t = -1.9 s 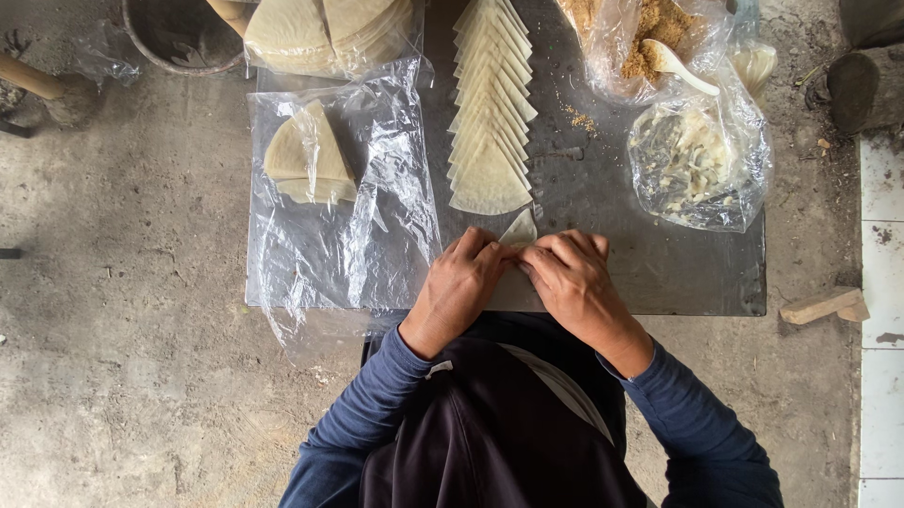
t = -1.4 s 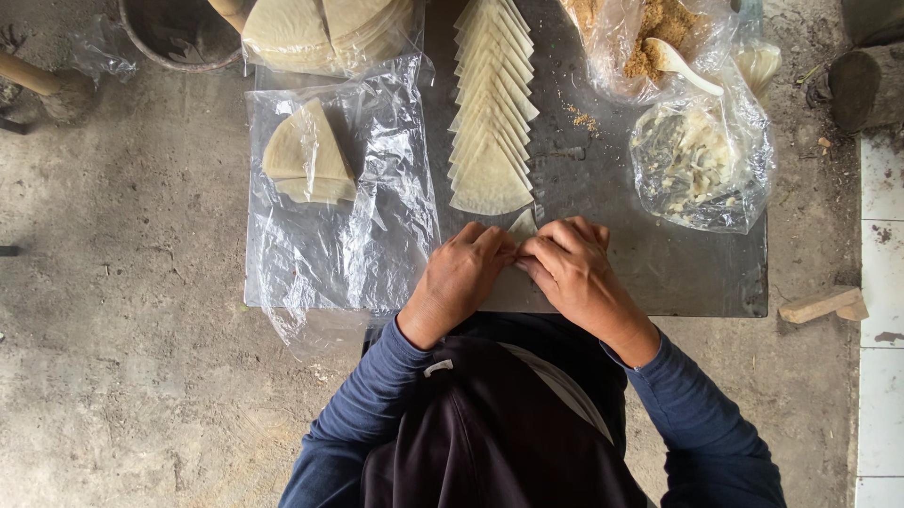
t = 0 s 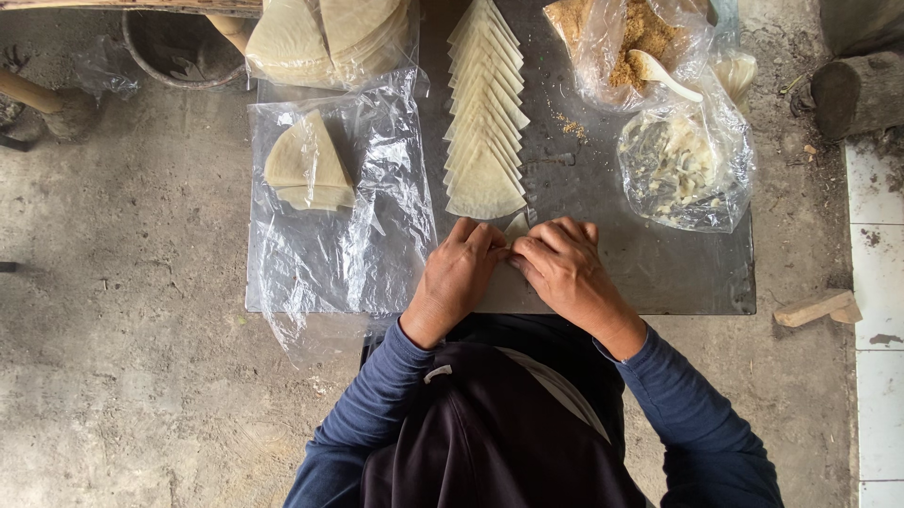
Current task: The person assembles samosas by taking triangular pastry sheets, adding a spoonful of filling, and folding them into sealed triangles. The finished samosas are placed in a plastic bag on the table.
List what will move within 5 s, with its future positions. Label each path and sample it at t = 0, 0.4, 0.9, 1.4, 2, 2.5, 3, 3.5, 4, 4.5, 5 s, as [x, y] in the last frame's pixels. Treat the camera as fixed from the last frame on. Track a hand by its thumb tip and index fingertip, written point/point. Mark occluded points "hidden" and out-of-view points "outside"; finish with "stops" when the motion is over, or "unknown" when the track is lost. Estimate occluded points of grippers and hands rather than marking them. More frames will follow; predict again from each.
triangular pastry sheet: [514, 231] [514, 233] [514, 235] [513, 232] [513, 229] [515, 253] [508, 248] [514, 235] [520, 256] hidden hidden
left hand: [504, 251]/[497, 241] [503, 249]/[497, 239] [503, 246]/[497, 236] [503, 240]/[499, 230] [502, 237]/[500, 223] [497, 264]/[502, 241] [485, 251]/[495, 213] [487, 248]/[494, 216] [485, 244]/[489, 214] [485, 243]/[490, 216] [456, 228]/[445, 207]
right hand: [512, 262]/[516, 252] [513, 264]/[516, 242] [516, 256]/[517, 232] [519, 248]/[519, 229] [526, 238]/[521, 211] [531, 271]/[526, 250] [512, 288]/[527, 240] [520, 262]/[527, 215] [530, 265]/[535, 252] [516, 283]/[517, 267] [522, 378]/[517, 366]

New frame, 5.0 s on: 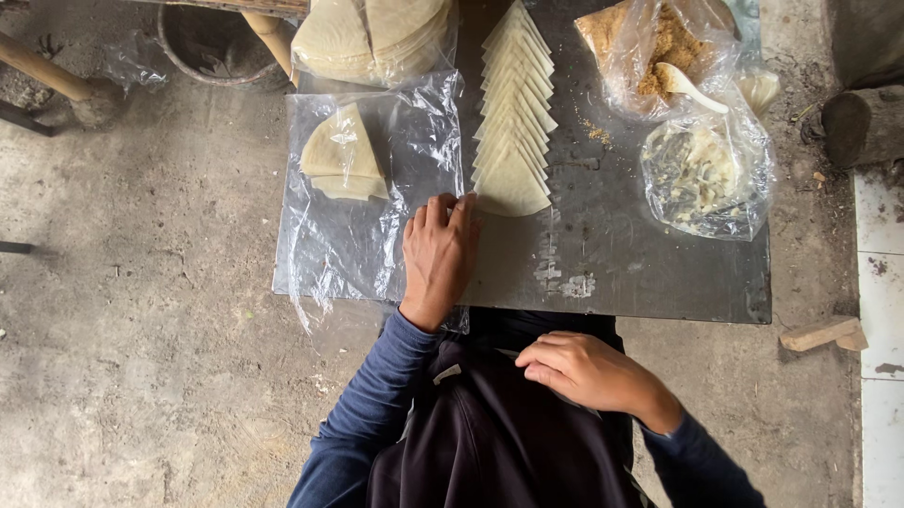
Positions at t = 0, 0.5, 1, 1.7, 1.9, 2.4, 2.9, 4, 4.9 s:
triangular pastry sheet: [510, 188] [505, 177] [516, 176] [531, 230] [530, 238] [531, 248] stops
white plastic spoon: [688, 87] [688, 87] [688, 87] [688, 87] [688, 87] [683, 89] [678, 83] [553, 250] [553, 257]
left hand: [476, 220]/[467, 199] [472, 202]/[466, 200] [486, 205]/[480, 186] [504, 242]/[500, 219] [504, 244]/[494, 226] [506, 253]/[497, 242] stops
right hand: [532, 374]/[526, 362] [495, 224]/[497, 201] [535, 162]/[534, 162] [535, 251]/[536, 240] [519, 274]/[519, 259] [704, 109]/[724, 97] [704, 98]/[700, 107] [584, 261]/[582, 253] [585, 275]/[582, 262]

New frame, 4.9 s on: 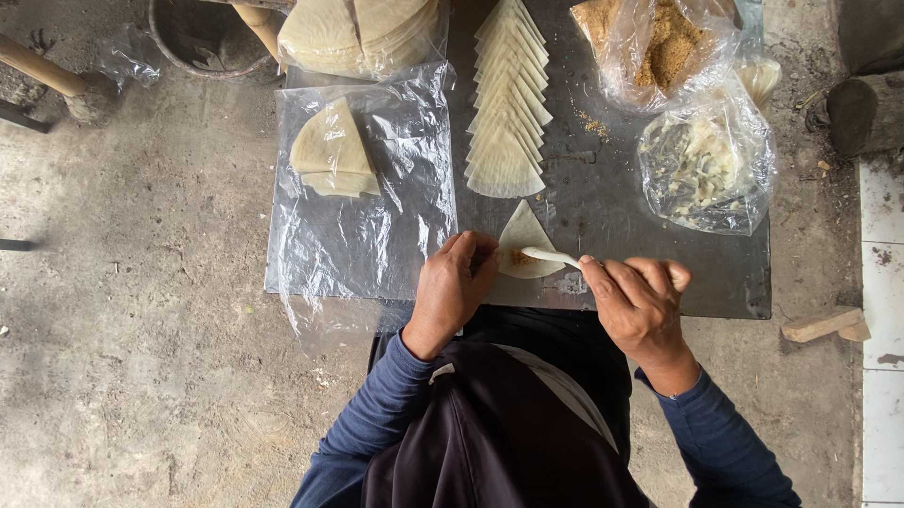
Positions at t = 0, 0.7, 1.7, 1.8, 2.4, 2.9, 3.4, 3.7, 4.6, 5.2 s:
white plastic spoon: [551, 255] [679, 61] [670, 75] stops
left hand: [497, 254]/[490, 245] [495, 255]/[489, 245] [509, 264]/[505, 251] [510, 264]/[505, 252] [508, 267]/[513, 251] [513, 274]/[516, 253] [512, 277]/[518, 250] [506, 268]/[514, 254] [511, 268]/[514, 252] [512, 254]/[506, 246]
right hand: [584, 273]/[581, 260] [707, 82]/[728, 40] [549, 257]/[543, 246] [543, 259]/[539, 248] [528, 267]/[526, 257] [530, 276]/[527, 259] [533, 264]/[529, 247] [532, 272]/[529, 259] [523, 269]/[527, 259] [524, 262]/[525, 250]

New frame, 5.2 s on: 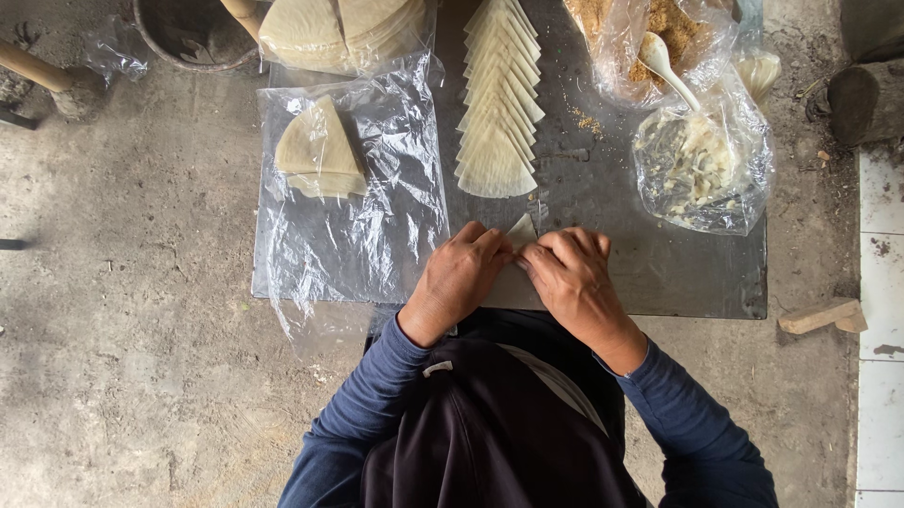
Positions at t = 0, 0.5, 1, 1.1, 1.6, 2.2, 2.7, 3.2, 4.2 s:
left hand: [507, 255]/[501, 247] [509, 253]/[506, 244] [507, 252]/[505, 238] [510, 250]/[508, 239] [515, 248]/[509, 239] [507, 239]/[509, 228] [506, 238]/[512, 218] [511, 233]/[513, 219] [465, 200]/[453, 192]
right hand: [519, 263]/[520, 251] [524, 258]/[525, 246] [525, 258]/[527, 245] [526, 257]/[525, 243] [528, 253]/[528, 240] [532, 247]/[533, 224] [532, 244]/[531, 214] [533, 239]/[536, 213] [494, 287]/[495, 274]

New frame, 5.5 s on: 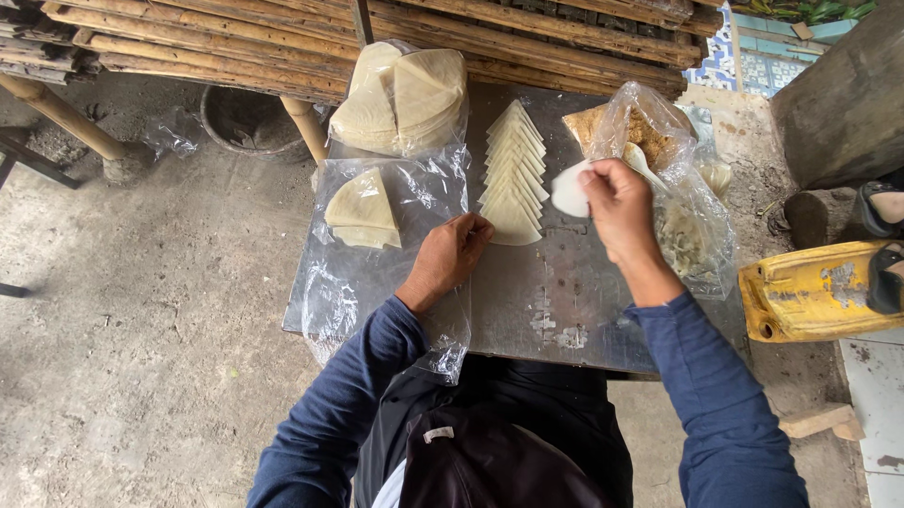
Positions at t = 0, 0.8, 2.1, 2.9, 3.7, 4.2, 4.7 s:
triangular pastry sheet: [572, 189] [526, 287] stops
white plastic spoon: [643, 165] [643, 165] [655, 151] [656, 157] [665, 158] [568, 268] [541, 286]
left hand: [488, 232]/[484, 229] [511, 291]/[496, 266] [500, 294]/[494, 282] [495, 289]/[490, 278] stops
right hand: [580, 175]/[579, 173] [540, 287]/[550, 264] [664, 169]/[674, 165] [677, 167]/[672, 169] [684, 169]/[679, 169] [601, 278]/[595, 275] [572, 299]/[568, 287]

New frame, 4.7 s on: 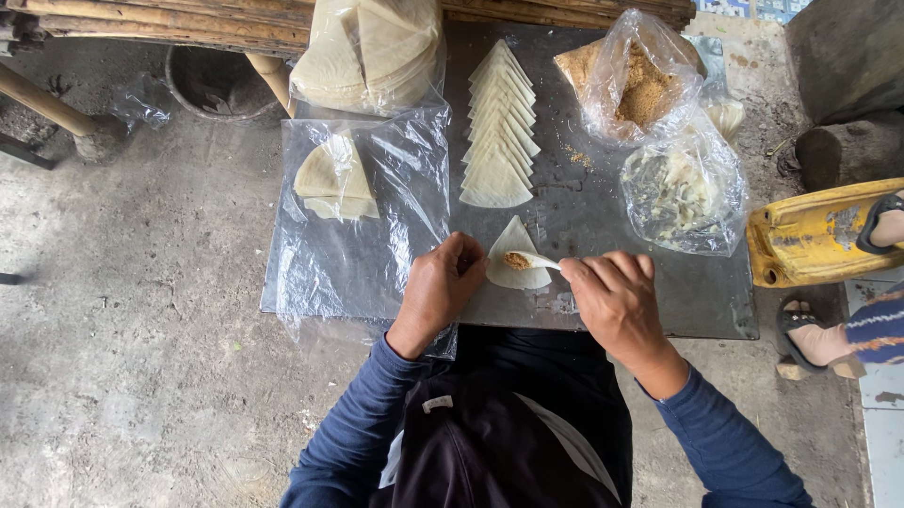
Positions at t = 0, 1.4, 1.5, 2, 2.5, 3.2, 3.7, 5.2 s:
triangular pastry sheet: [516, 260] [516, 260] [516, 260] [516, 260] [516, 254] [508, 242] stops
white plastic spoon: [534, 261] [549, 257] [554, 251] [662, 91] [643, 110] stops
left hand: [484, 262]/[475, 254] [488, 264]/[483, 254] [489, 264]/[484, 254] [492, 263]/[487, 251] [494, 270]/[493, 261] [496, 276]/[500, 263] [491, 282]/[503, 263] [497, 255]/[497, 244]
right hand: [568, 272]/[564, 260] [585, 274]/[584, 263] [588, 267]/[590, 258] [690, 105]/[688, 100] [553, 279]/[541, 267] [518, 275]/[516, 263] [525, 283]/[516, 263] [519, 265]/[512, 254]

